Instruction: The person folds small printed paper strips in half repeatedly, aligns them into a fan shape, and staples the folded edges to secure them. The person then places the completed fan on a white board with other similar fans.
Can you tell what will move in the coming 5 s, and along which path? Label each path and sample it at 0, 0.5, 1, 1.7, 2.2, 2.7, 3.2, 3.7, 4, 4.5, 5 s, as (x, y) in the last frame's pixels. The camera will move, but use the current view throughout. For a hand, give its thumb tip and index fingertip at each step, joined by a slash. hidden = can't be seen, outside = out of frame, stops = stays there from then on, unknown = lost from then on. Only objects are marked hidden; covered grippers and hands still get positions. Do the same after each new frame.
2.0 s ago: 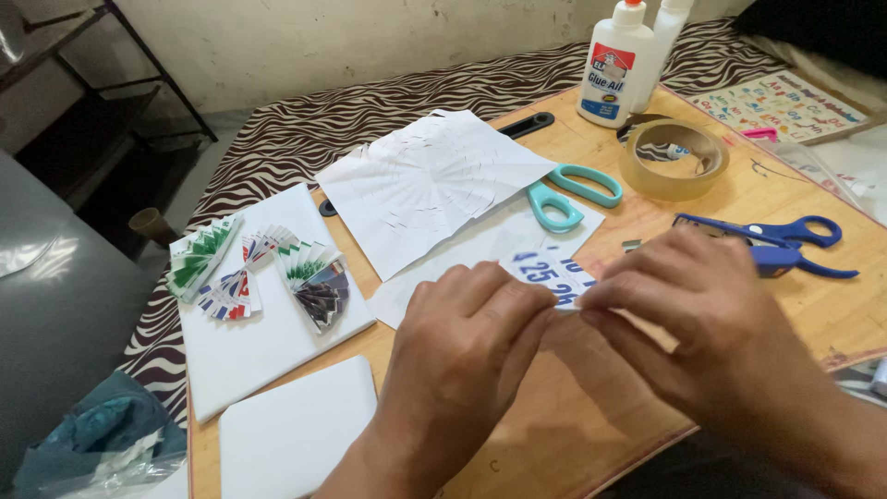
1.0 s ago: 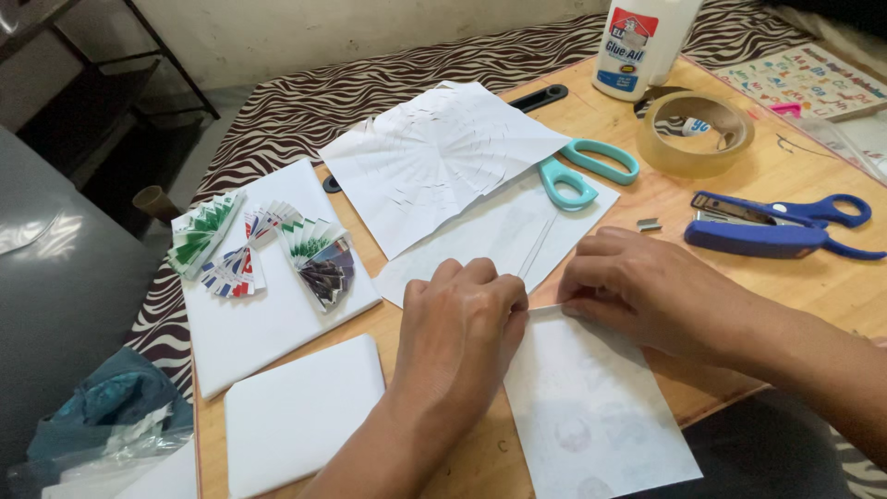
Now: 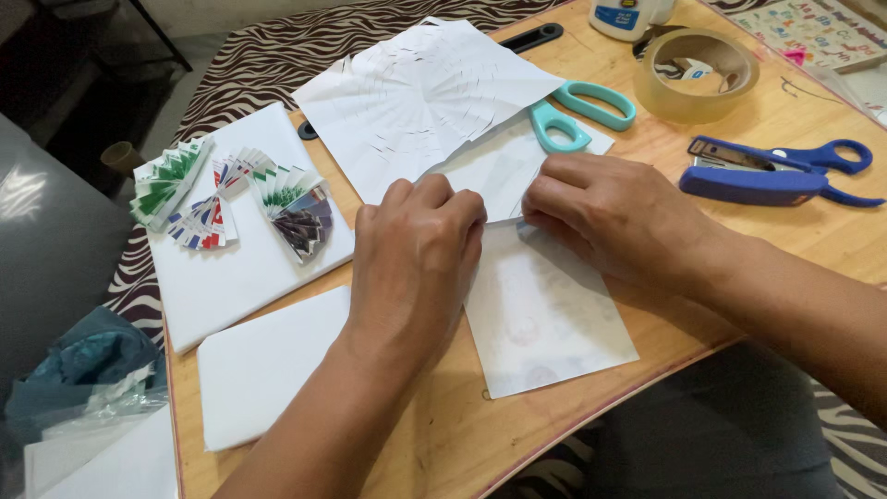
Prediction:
printed calendar paper piece: (541, 302) (540, 302) (544, 305) (537, 306) (546, 301) (547, 304) (534, 294) (502, 146) (503, 151) (512, 184) (511, 183)
left hand: (473, 226)/(475, 223) (461, 237)/(476, 225) (457, 246)/(471, 243) (469, 265)/(473, 256) (468, 258)/(472, 241) (453, 252)/(470, 236) (487, 225)/(477, 214) (469, 172)/(428, 70) (466, 202)/(482, 174) (498, 260)/(491, 261) (489, 242)/(472, 243)
right hand: (535, 224)/(537, 209) (532, 216)/(529, 203) (574, 240)/(533, 218) (561, 266)/(520, 215) (548, 211)/(536, 190) (529, 221)/(544, 206) (535, 218)/(532, 203) (554, 119)/(562, 101) (535, 193)/(529, 161) (547, 258)/(553, 246) (537, 239)/(566, 230)

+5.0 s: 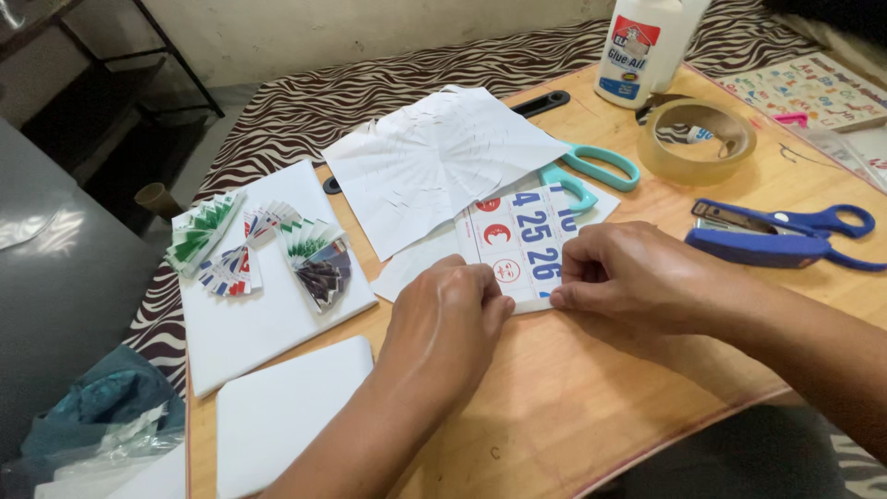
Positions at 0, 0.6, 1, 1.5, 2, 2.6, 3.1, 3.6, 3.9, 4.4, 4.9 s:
printed calendar paper piece: (524, 247) (523, 244) (522, 248) (523, 245) (524, 248) (521, 251) (521, 237) (552, 270) (581, 340) (558, 363) (564, 363)
left hand: (503, 303)/(487, 303) (502, 299)/(483, 298) (501, 311)/(499, 286) (516, 303)/(527, 313) (500, 297)/(495, 315) (505, 306)/(500, 311) (507, 299)/(500, 309) (515, 269)/(510, 261) (528, 268)/(529, 269) (494, 294)/(492, 304) (482, 305)/(498, 295)
right hand: (550, 300)/(577, 291) (547, 303)/(585, 298) (561, 294)/(577, 281) (574, 349)/(546, 303) (583, 329)/(572, 299) (560, 323)/(572, 308) (561, 309)/(564, 298) (601, 260)/(602, 244) (583, 248)/(585, 258) (555, 296)/(551, 286) (557, 297)/(553, 280)

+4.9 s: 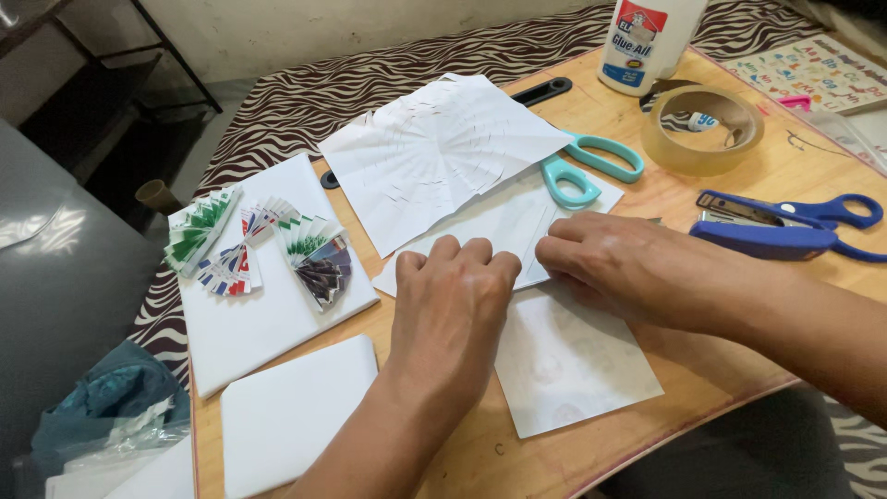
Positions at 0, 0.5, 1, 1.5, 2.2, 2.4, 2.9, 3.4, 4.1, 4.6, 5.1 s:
printed calendar paper piece: (568, 355) (570, 355) (554, 368) (568, 352) (571, 360) (570, 363) (555, 352) (548, 250) (519, 148) (527, 227) (521, 237)
left hand: (485, 296)/(501, 286) (484, 311)/(504, 305) (501, 345)/(517, 295) (486, 348)/(487, 351) (505, 297)/(506, 301) (501, 295)/(506, 296) (505, 289)/(501, 291) (521, 237)/(514, 223) (503, 194)/(500, 170) (538, 289)/(523, 285) (524, 297)/(519, 296)
right hand: (561, 287)/(557, 270) (607, 301)/(564, 277) (581, 338)/(540, 278) (629, 316)/(589, 265) (585, 292)/(569, 264) (560, 286)/(543, 271) (555, 295)/(562, 273) (574, 217)/(570, 205) (556, 171)/(549, 163) (556, 297)/(548, 271) (563, 303)/(563, 290)

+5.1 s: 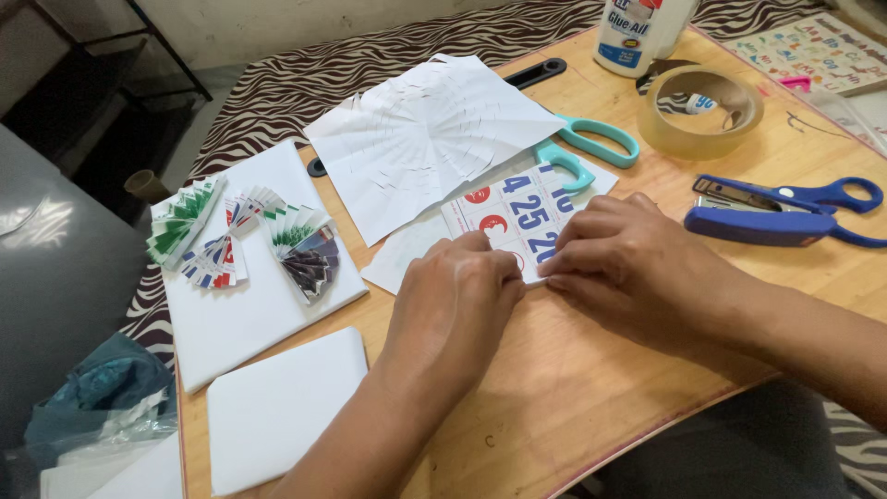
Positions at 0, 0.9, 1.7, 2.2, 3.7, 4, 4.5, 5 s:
printed calendar paper piece: (513, 225) (516, 228) (518, 221) (524, 224) (553, 219) (548, 217) (539, 299) (539, 308)
left hand: (516, 288)/(510, 286) (507, 276)/(483, 282) (501, 279)/(511, 275) (472, 284)/(495, 288) (507, 214)/(505, 204) (511, 204)/(502, 195) (483, 253)/(483, 244) (467, 262)/(470, 262)
right hand: (557, 293)/(556, 280) (544, 274)/(574, 262) (572, 319)/(542, 270) (609, 301)/(578, 253) (570, 195)/(569, 189) (569, 196)/(586, 205) (534, 237)/(527, 230) (566, 261)/(531, 246)

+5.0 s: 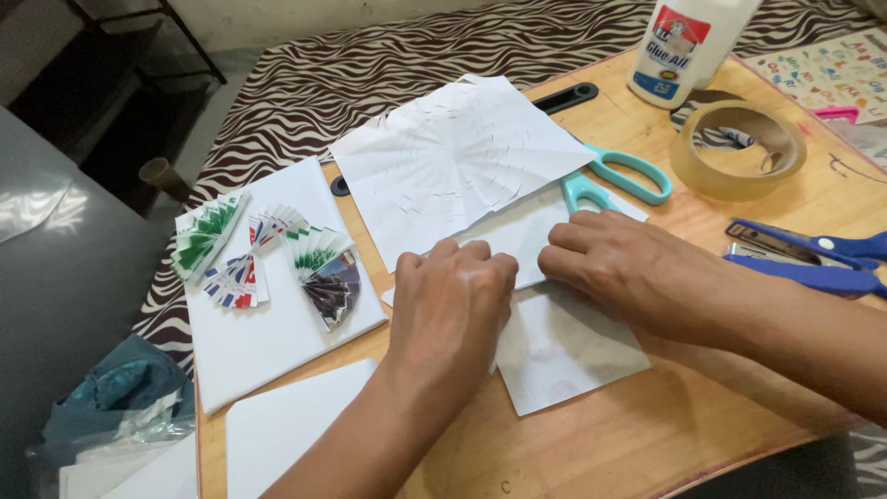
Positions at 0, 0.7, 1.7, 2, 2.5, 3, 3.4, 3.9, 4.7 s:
printed calendar paper piece: (565, 344) (560, 361) (558, 353) (568, 345) (566, 350) (565, 359) (566, 357) (545, 310) (527, 255)
left hand: (494, 294)/(498, 294) (483, 328)/(500, 323) (504, 331)/(508, 324) (510, 327)/(512, 297) (494, 326)/(505, 318) (506, 311)/(513, 295) (518, 307)/(509, 311) (522, 269)/(518, 264) (500, 318)/(509, 319)
right hand: (594, 295)/(560, 279) (582, 320)/(553, 291) (595, 332)/(577, 280) (558, 286)/(552, 279) (556, 288)/(564, 276) (554, 298)/(563, 285) (562, 302)/(576, 294) (558, 272)/(561, 266) (570, 313)/(579, 300)

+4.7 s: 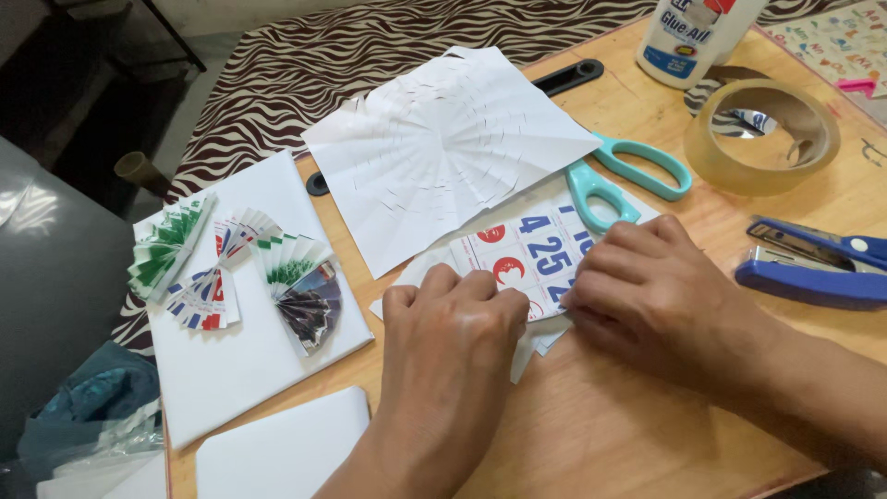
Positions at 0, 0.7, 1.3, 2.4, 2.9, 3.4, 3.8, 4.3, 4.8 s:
printed calendar paper piece: (529, 258) (531, 256) (530, 258) (537, 254) (542, 257) (548, 265) (550, 263) (542, 257) (538, 250)
left hand: (502, 330)/(512, 331) (521, 311)/(507, 315) (517, 314)/(503, 310) (511, 322)/(529, 315) (490, 329)/(509, 330) (512, 323)/(519, 303) (530, 319)/(534, 318) (526, 304)/(524, 305) (540, 339)/(548, 279)
right hand: (579, 321)/(589, 306) (570, 301)/(596, 288) (573, 293)/(606, 284) (630, 354)/(586, 288) (639, 341)/(616, 286) (635, 338)/(617, 295) (633, 338)/(618, 297) (596, 307)/(600, 290) (599, 299)/(594, 284)

